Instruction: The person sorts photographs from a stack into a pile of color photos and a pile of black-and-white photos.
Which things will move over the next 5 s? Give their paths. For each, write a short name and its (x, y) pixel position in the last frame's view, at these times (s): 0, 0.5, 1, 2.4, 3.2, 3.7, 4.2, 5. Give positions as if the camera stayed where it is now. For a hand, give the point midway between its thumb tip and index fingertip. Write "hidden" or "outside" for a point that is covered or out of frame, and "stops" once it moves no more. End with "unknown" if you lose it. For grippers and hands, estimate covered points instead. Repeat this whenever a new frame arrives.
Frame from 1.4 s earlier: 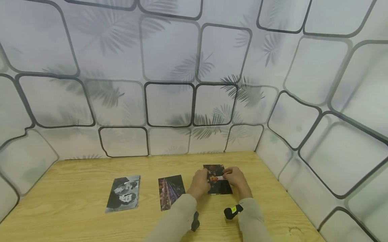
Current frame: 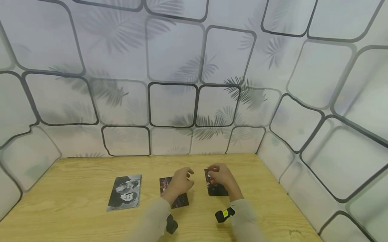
color photo of a city road at night: (175, 194) (175, 194) (175, 194) (174, 190) (181, 187) (192, 182) (203, 178) (218, 179)
left hand: (194, 178) (172, 178) (163, 179) (164, 184) (171, 183) (182, 179) (194, 177) (206, 177)
right hand: (209, 170) (192, 177) (187, 181) (185, 184) (190, 182) (200, 178) (213, 176) (227, 177)

